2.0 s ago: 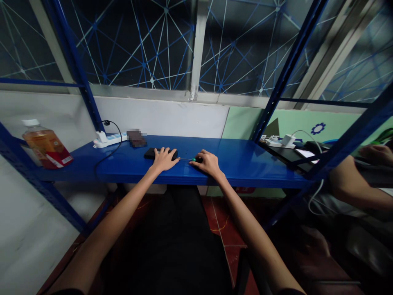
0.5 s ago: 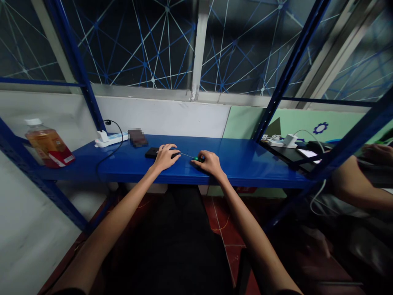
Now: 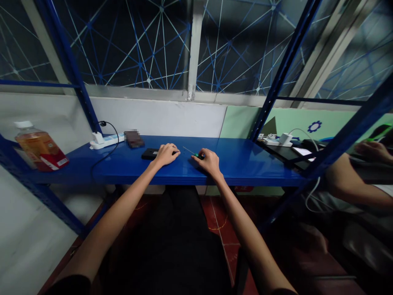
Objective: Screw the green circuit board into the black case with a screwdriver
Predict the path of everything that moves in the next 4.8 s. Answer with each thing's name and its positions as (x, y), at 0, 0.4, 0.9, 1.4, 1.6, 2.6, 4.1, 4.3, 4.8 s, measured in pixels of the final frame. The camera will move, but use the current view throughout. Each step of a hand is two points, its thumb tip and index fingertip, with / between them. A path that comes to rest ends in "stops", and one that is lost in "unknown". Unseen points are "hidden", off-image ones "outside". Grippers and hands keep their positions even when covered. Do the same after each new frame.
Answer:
green and black screwdriver: (197, 155) (198, 154) (200, 155) (200, 156) (200, 156) (200, 156) (183, 132) stops
black case with green circuit board: (158, 157) (161, 157) (162, 157) (164, 150) (167, 152) (157, 160) (170, 160) stops
black case lid: (157, 152) (162, 152) (162, 152) (165, 144) (167, 146) (164, 142) (159, 140) stops
left hand: (179, 152)/(180, 154) (172, 154)/(172, 147) (166, 158)/(167, 150) (163, 139)/(167, 141) (167, 143)/(168, 144) (162, 159)/(164, 155) (179, 165)/(175, 153) stops
right hand: (193, 156)/(199, 157) (194, 155)/(200, 157) (201, 156)/(203, 153) (182, 145)/(187, 152) (174, 146)/(181, 158) (169, 140)/(171, 145) (184, 129)/(185, 130) stops

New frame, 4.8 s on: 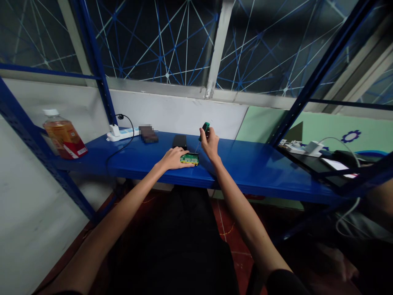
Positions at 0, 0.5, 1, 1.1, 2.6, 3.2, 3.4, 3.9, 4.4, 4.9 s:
left hand: (193, 166)/(189, 151) (194, 165)/(189, 151) (194, 152)/(194, 151) (196, 150)/(198, 149) stops
right hand: (201, 130)/(201, 131) (199, 129)/(198, 135) (202, 129)/(197, 134) (203, 129)/(197, 134) (194, 138)/(196, 140) stops

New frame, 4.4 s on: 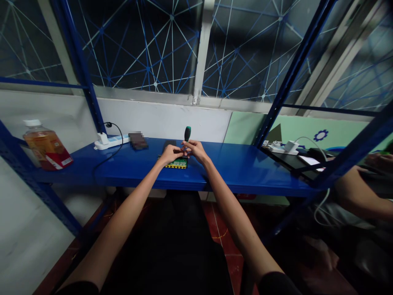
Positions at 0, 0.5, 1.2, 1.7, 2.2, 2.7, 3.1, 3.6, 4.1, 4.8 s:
green and black screwdriver: (187, 137) (187, 137) (188, 137) (188, 137) (189, 137) (189, 137) (189, 137) (188, 138) (192, 138) (198, 137)
right hand: (182, 142)/(183, 145) (183, 141)/(183, 145) (182, 141)/(182, 145) (182, 141)/(182, 145) (182, 141)/(182, 145) (181, 141)/(181, 145) (181, 141)/(181, 145) (181, 141)/(182, 146) (184, 137)/(183, 145) (192, 132)/(189, 142)

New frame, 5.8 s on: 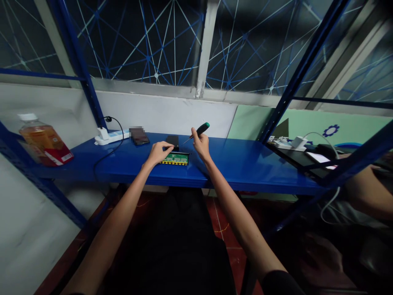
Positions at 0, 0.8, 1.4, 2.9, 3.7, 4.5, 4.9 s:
green and black screwdriver: (199, 132) (181, 136) (178, 137) (172, 136) (175, 136) (176, 137) (172, 136)
left hand: (174, 146)/(175, 147) (173, 164)/(172, 155) (173, 164)/(172, 156) (175, 156)/(175, 156) stops
right hand: (192, 128)/(190, 139) (174, 135)/(178, 147) (172, 140)/(176, 149) (170, 143)/(175, 145) (173, 141)/(174, 146) (169, 145)/(172, 149) (168, 146)/(173, 152)

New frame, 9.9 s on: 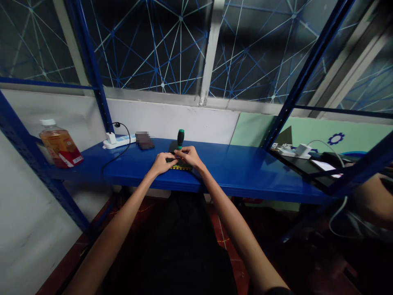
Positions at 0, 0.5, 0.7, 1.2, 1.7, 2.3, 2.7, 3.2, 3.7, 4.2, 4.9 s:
green and black screwdriver: (180, 143) (181, 142) (181, 142) (181, 142) (181, 142) (181, 142) (181, 142) (181, 142) (182, 142) (183, 142) (190, 141)
right hand: (174, 150)/(177, 158) (174, 151)/(178, 158) (174, 150)/(177, 158) (174, 150)/(178, 158) (175, 150)/(178, 158) (175, 150)/(178, 158) (174, 151)/(177, 158) (174, 151)/(179, 158) (175, 151)/(179, 157) (175, 149)/(180, 154) (183, 140)/(183, 148)

